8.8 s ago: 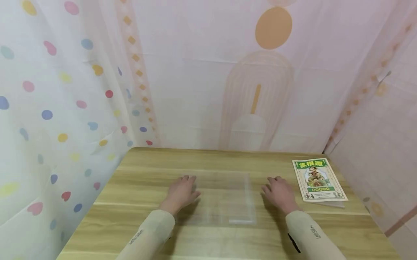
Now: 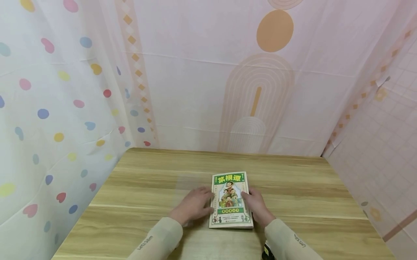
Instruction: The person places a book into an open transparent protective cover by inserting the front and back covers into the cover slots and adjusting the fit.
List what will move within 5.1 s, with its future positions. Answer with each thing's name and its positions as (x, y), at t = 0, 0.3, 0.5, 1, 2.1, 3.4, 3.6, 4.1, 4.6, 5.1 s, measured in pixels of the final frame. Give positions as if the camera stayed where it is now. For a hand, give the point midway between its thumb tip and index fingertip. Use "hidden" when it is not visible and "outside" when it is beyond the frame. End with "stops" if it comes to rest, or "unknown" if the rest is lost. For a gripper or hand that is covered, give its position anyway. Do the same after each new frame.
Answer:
right hand: (232, 190) (232, 191) (233, 192) (233, 192) (236, 189) (238, 187) (239, 185) (237, 183) (235, 180) (231, 178)

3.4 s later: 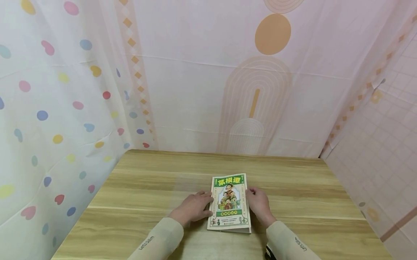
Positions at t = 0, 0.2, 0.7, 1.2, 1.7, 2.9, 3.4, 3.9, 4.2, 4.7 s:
right hand: (237, 188) (238, 187) (236, 184) (234, 181) (230, 179) (220, 180) (214, 181) (210, 184) (209, 185) (206, 186)

